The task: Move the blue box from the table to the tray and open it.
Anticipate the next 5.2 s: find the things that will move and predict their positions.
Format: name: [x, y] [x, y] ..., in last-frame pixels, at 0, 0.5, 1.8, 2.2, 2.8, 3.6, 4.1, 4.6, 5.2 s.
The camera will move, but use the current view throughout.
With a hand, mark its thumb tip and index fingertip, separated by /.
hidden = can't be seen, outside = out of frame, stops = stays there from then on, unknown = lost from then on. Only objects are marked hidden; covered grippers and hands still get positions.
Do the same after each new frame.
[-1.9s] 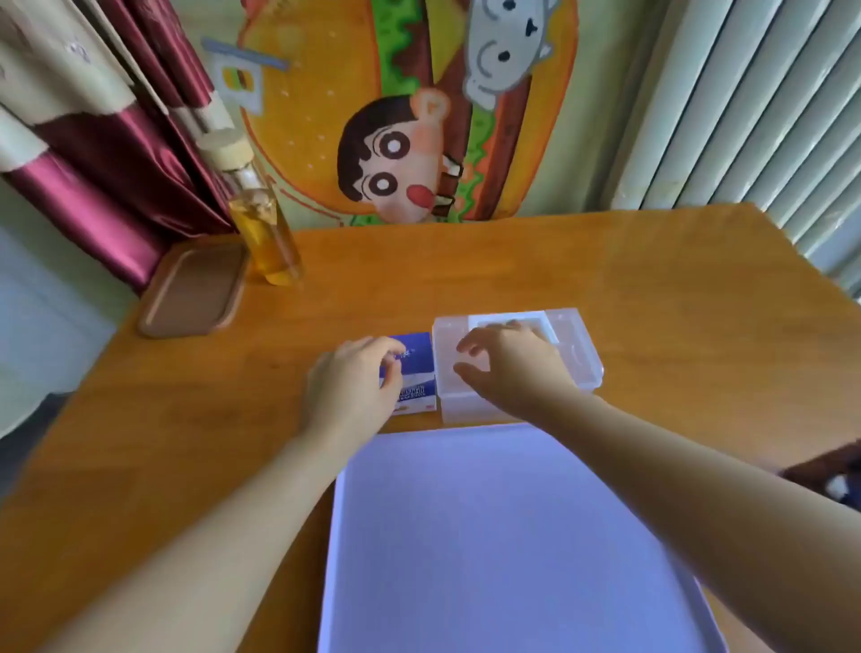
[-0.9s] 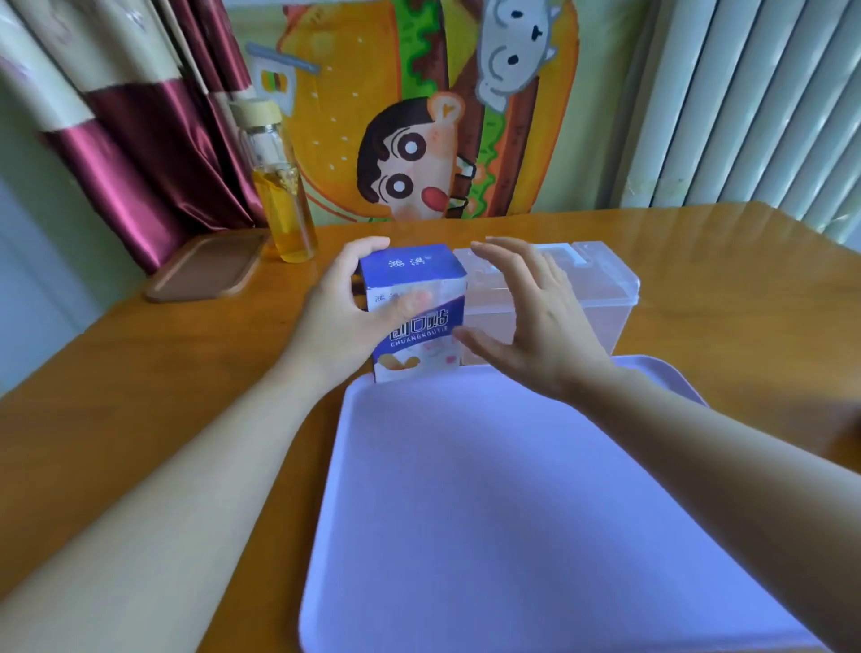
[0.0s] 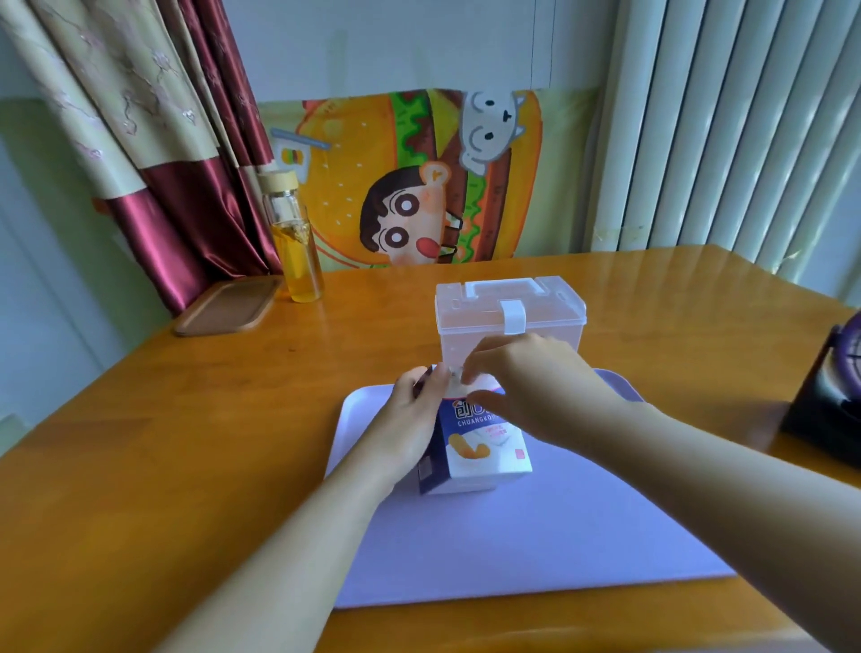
blue and white cardboard box: [474, 442] [478, 436] [475, 445] [480, 406] [473, 423] [448, 417] [441, 415] [441, 417] [433, 411]
pile of alcohol pads: hidden hidden hidden hidden hidden [460, 396] [464, 404] [478, 412] [470, 411]
left hand: [444, 356]/[444, 367] [457, 365]/[452, 367] [488, 386]/[474, 330] [524, 443]/[449, 322] [491, 463]/[482, 348] [466, 460]/[451, 354] [468, 468]/[437, 344] [480, 478]/[447, 350] [458, 455]/[448, 349]
right hand: [457, 384]/[449, 366] [481, 376]/[476, 377] [475, 415]/[468, 373] [471, 374]/[487, 370] [498, 401]/[481, 377] [503, 369]/[490, 383] [481, 461]/[447, 352] [471, 465]/[446, 338] [454, 411]/[443, 377]

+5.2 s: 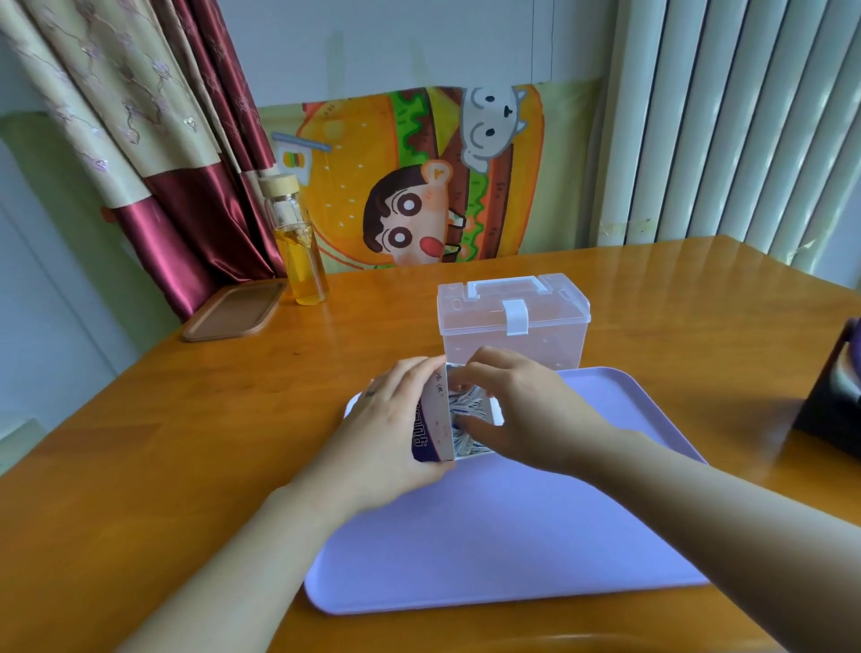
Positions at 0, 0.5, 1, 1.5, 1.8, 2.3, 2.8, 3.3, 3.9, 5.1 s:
blue and white cardboard box: [433, 415] [430, 415] [428, 409] [428, 400] [417, 401] [424, 407] [402, 387] [394, 365] [416, 314] [396, 348]
pile of alcohol pads: [468, 415] [465, 414] [464, 414] [464, 394] [472, 396] [482, 420] [467, 417] [514, 466] stops
left hand: [459, 459]/[447, 352] [462, 456]/[446, 351] [462, 445]/[438, 343] [461, 436]/[438, 330] [407, 458]/[413, 360] [394, 462]/[417, 362] [382, 449]/[397, 341] [400, 417]/[387, 316] [430, 368]/[443, 288] [368, 393]/[395, 314]
right hand: [454, 415]/[442, 379] [453, 419]/[443, 394] [453, 391]/[453, 399] [479, 366]/[480, 372] [521, 389]/[553, 418] [483, 447]/[481, 371] [493, 423]/[465, 380] [461, 381]/[442, 334] [459, 351]/[472, 328] [547, 415]/[498, 392]

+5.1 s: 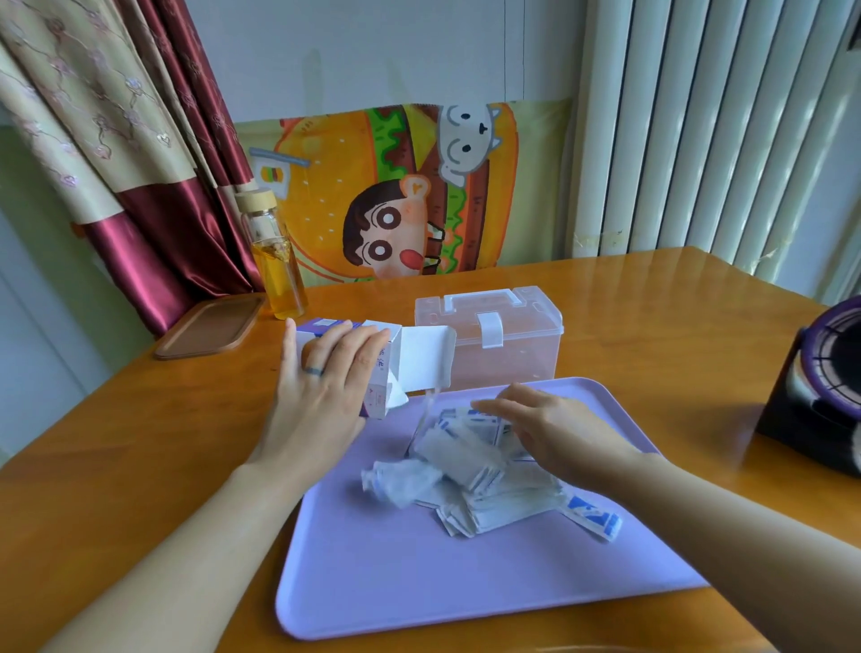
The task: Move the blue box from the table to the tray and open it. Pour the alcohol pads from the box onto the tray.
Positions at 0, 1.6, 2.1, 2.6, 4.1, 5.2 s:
blue and white cardboard box: [371, 364] [389, 372] [370, 366] [376, 347] [292, 394] [292, 394]
transparent storage box with hinged lid: [490, 337] [490, 337] [490, 337] [490, 337] [490, 337] [443, 289]
left hand: [344, 410]/[370, 330] [386, 420]/[410, 351] [368, 405]/[354, 331] [399, 414]/[321, 307] [399, 346]/[403, 304] [401, 278]/[392, 263]
right hand: [521, 427]/[474, 405] [428, 418]/[420, 395] [447, 417]/[445, 385] [469, 331]/[435, 309] [476, 342]/[457, 303] [451, 238]/[447, 239]

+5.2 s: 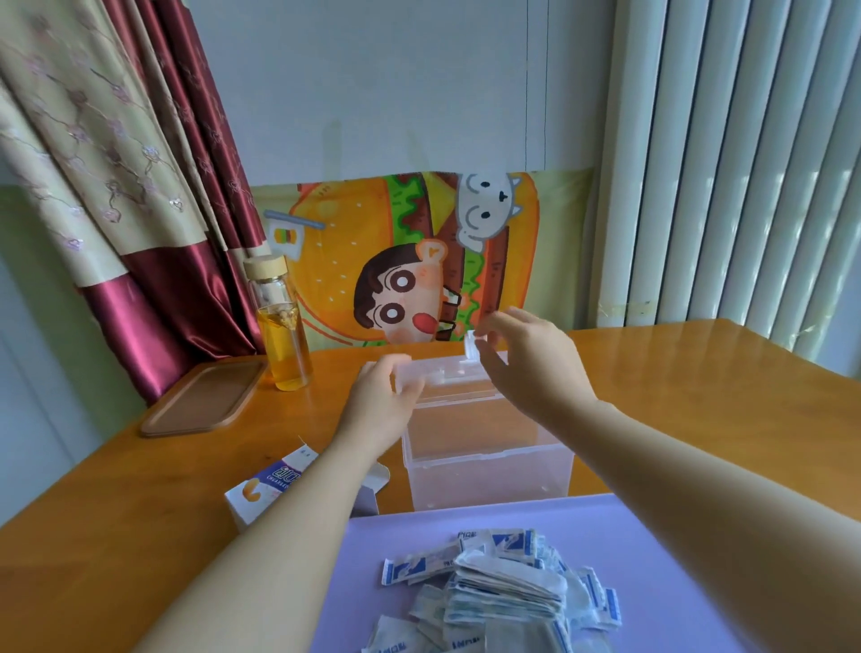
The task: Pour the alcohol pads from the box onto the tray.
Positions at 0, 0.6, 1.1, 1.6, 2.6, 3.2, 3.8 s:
transparent storage box with hinged lid: [482, 424] [479, 444] [491, 467] stops
small stack of alcohol pads: hidden hidden hidden [504, 579] [445, 557] [481, 555] [484, 634]
left hand: [419, 371]/[409, 349] [428, 405]/[417, 381] [467, 556]/[480, 534] [467, 627]/[485, 597] [463, 539]/[494, 530] [463, 535]/[467, 554] [478, 593]/[458, 584]
right hand: [480, 333]/[475, 332] [508, 453]/[501, 457] [490, 546]/[478, 517] [534, 565]/[517, 562] [466, 555]/[470, 588] [498, 559]/[528, 572] [489, 583]/[504, 595]

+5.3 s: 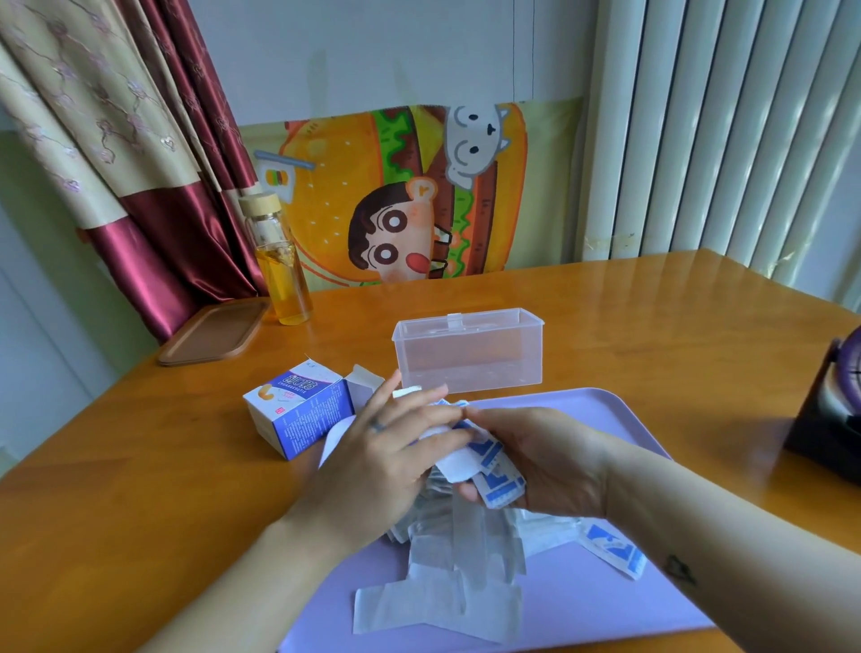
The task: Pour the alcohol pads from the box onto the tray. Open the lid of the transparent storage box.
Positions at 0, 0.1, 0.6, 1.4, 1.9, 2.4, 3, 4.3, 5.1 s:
small stack of alcohol pads: [471, 451] [471, 446] [454, 452] [441, 417] [439, 426] [437, 423] [403, 412] [476, 463] [474, 423]
left hand: [426, 423]/[468, 420] [425, 433]/[464, 418] [440, 447]/[448, 431] [428, 389]/[473, 376] [446, 398]/[471, 385] [461, 398]/[476, 399] [423, 383]/[427, 375] [501, 430]/[528, 421] [501, 424]/[517, 449]
right hand: [454, 409]/[430, 428] [455, 419]/[429, 427] [447, 435]/[424, 446] [448, 406]/[435, 398] [460, 508]/[427, 337] [439, 468]/[402, 360] [607, 577]/[620, 547] [463, 531]/[413, 373] [482, 385]/[437, 375]

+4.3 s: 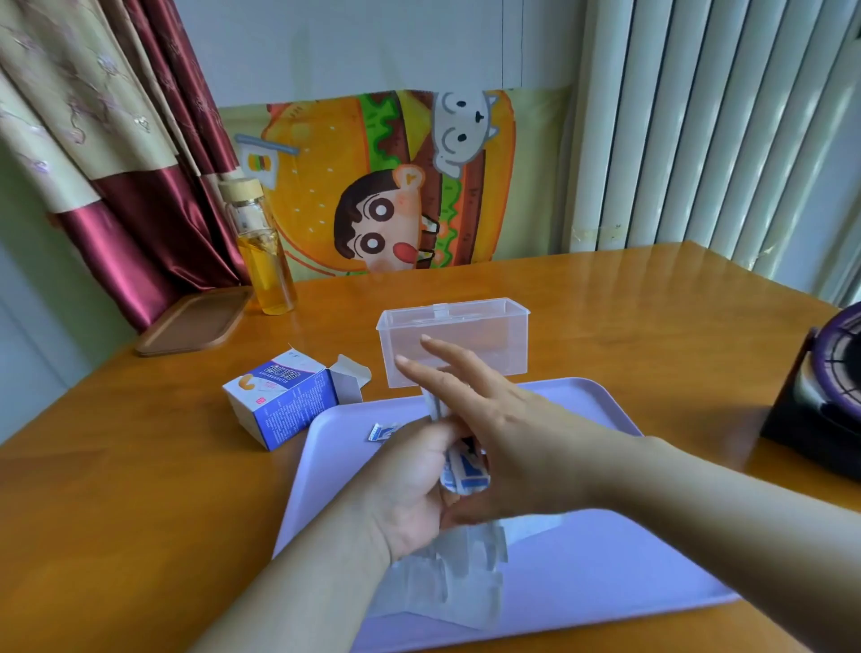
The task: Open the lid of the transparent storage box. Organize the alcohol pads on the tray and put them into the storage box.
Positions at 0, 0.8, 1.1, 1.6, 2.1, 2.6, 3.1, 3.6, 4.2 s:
small stack of alcohol pads: [457, 451] [455, 412] [447, 390] [441, 361] [428, 295] [410, 290] [401, 348] [374, 363] [380, 360]
left hand: [484, 418]/[511, 409] [484, 412]/[499, 436] [479, 389]/[502, 427] [427, 364]/[447, 367] [423, 294]/[410, 296] [396, 327]/[403, 324] [389, 345]/[403, 342] stops
right hand: [444, 520]/[394, 360] [464, 373]/[419, 363] [462, 360]/[418, 357] [475, 338]/[463, 343] [425, 298]/[424, 299] [429, 299]/[429, 307] [418, 357]/[420, 350] [423, 363]/[420, 363] [419, 315]/[419, 316]

